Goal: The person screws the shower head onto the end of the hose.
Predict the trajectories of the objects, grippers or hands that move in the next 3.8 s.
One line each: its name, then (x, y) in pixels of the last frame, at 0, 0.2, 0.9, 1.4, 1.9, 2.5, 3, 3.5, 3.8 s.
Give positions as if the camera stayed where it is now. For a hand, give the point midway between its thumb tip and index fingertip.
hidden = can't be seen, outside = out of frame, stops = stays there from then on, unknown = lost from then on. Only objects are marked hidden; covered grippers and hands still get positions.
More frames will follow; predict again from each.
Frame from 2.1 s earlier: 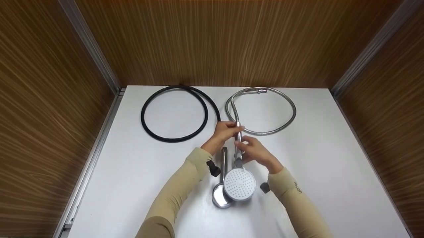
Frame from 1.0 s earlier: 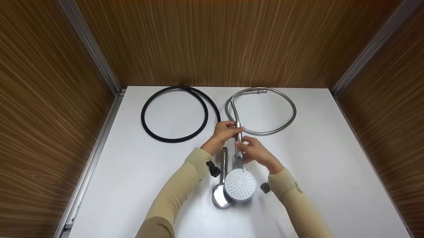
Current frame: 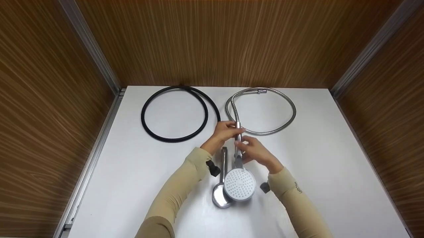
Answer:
large white-faced shower head: (239, 177) (239, 177) (238, 178) (238, 178) (243, 180) (241, 181) (246, 181) (255, 179) (263, 177)
left hand: (246, 126) (245, 127) (246, 128) (246, 129) (245, 130) (243, 132) (244, 133) (247, 134) (249, 135)
right hand: (239, 142) (239, 142) (239, 142) (238, 142) (239, 144) (238, 145) (240, 145) (245, 146) (250, 147)

